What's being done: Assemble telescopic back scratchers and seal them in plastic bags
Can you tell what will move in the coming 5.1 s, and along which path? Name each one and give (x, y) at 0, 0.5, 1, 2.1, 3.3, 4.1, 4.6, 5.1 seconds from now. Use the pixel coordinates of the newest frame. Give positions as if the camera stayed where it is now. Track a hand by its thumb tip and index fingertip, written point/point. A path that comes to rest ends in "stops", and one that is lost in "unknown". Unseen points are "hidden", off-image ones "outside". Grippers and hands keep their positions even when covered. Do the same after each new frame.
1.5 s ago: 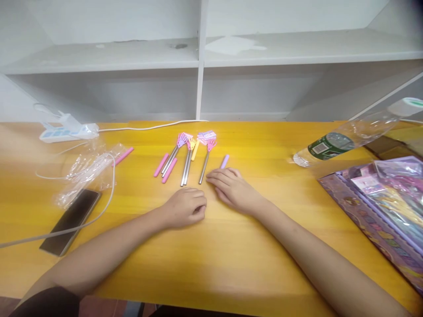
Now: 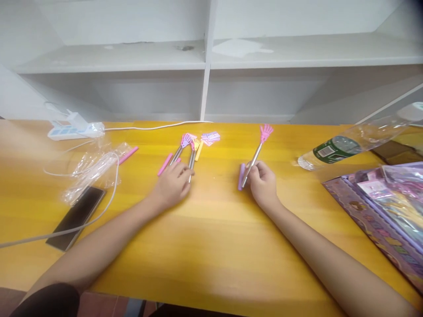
pink-claw telescopic back scratcher: (256, 156) (265, 157) (267, 159) (245, 172) (252, 175) (249, 176) (251, 176) (251, 179)
left hand: (187, 179)/(193, 176) (180, 173)/(183, 162) (180, 173)/(188, 160) (204, 192)/(208, 188) (204, 193)/(211, 189) (206, 193)/(213, 188) (205, 195)/(214, 189) (204, 197)/(215, 190)
right hand: (247, 165)/(247, 170) (249, 164)/(248, 166) (251, 162)/(250, 165) (249, 164)/(242, 171) (247, 173)/(240, 178) (249, 169)/(238, 176) (257, 164)/(247, 173) (254, 171)/(244, 180)

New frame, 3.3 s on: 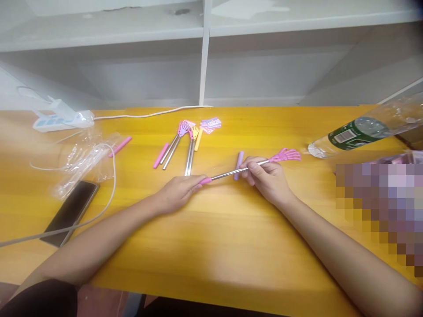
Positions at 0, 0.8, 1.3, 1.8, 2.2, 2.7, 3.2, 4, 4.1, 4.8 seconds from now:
pink-claw telescopic back scratcher: (254, 166) (251, 166) (253, 167) (253, 170) (255, 173) (251, 174) (245, 169) (238, 180) (237, 180) (237, 184)
pink handle sleeve: (202, 182) (202, 183) (206, 184) (206, 186) (209, 193) (209, 192) (206, 185) (205, 191) (206, 191) (207, 194)
left hand: (202, 186)/(210, 181) (204, 186)/(211, 181) (203, 188)/(213, 181) (202, 190)/(214, 183) (208, 194)/(215, 197) (208, 195)/(217, 193) (206, 189)/(213, 188) (207, 194)/(214, 193) (207, 195)/(215, 193) (209, 197)/(214, 198)
right hand: (249, 163)/(242, 169) (252, 159)/(239, 167) (262, 154)/(249, 164) (258, 161)/(246, 172) (258, 162)/(249, 176) (255, 165)/(241, 179) (254, 159)/(243, 168) (241, 172)/(233, 183) (240, 172)/(232, 184) (239, 179)/(231, 190)

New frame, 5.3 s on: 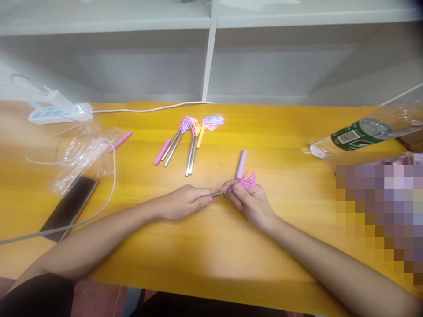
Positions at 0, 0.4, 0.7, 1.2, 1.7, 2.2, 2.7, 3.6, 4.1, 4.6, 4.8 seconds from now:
pink-claw telescopic back scratcher: (229, 190) (249, 178) (245, 176) (242, 181) (252, 175) (280, 169) (278, 171) (280, 162) (271, 170) (249, 177) (248, 177)
pink handle sleeve: hidden hidden hidden hidden hidden hidden hidden (153, 161) (159, 170) (167, 180) (165, 179)
left hand: (214, 200)/(204, 209) (212, 196)/(194, 205) (211, 192)/(193, 200) (186, 189)/(181, 191) (172, 181)/(170, 180) (161, 170)/(159, 170) (164, 173)/(162, 170) (160, 166)/(152, 165) (160, 172)/(162, 166) (168, 181)/(169, 178) (167, 180)/(169, 177)
right hand: (233, 184)/(222, 194) (284, 154)/(264, 171) (277, 151)/(267, 163) (292, 165)/(280, 171) (323, 162)/(313, 168) (388, 158)/(403, 167) (386, 164)/(403, 169) (388, 160)/(399, 165) (378, 162)/(365, 166) unknown

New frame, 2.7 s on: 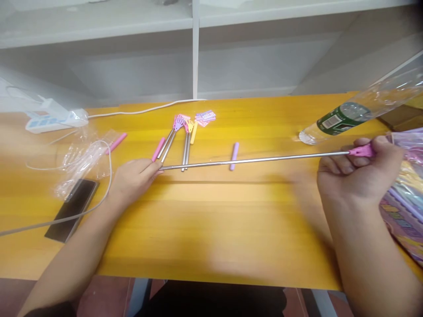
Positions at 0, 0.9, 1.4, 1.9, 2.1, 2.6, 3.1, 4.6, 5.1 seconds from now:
pink-claw telescopic back scratcher: (266, 159) (267, 151) (260, 159) (240, 167) (239, 167) (249, 170) (218, 186) (210, 202) (213, 199)
pink handle sleeve: hidden (149, 160) (155, 168) (164, 176) (162, 176) (162, 177) (176, 187) (184, 198) (185, 197)
left hand: (161, 171)/(159, 168) (156, 164)/(148, 164) (157, 169)/(158, 164) (165, 177)/(166, 175) (163, 176)/(165, 173) (164, 177)/(164, 175) (177, 187)/(177, 185) (184, 199)/(188, 194) (182, 198)/(190, 193)
right hand: (363, 145)/(376, 147) (367, 142)/(375, 144) (358, 143)/(347, 148) unknown

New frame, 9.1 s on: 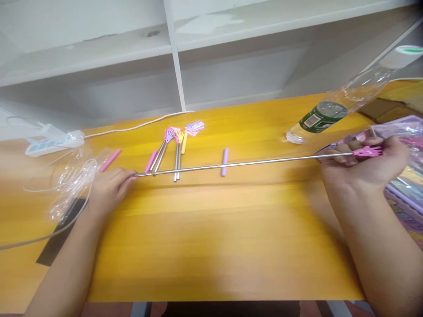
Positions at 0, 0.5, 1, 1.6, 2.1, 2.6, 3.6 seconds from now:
pink-claw telescopic back scratcher: (258, 162) (257, 162) (248, 167) (239, 170) (237, 171) (209, 193) (203, 217)
left hand: (133, 177)/(135, 176) (131, 178)/(135, 174) (140, 184)/(146, 180) (143, 187)/(149, 182) (145, 187)/(150, 183) (163, 197)/(169, 194) (181, 213)/(182, 209)
right hand: (383, 140)/(375, 145) (372, 136)/(372, 146) unknown

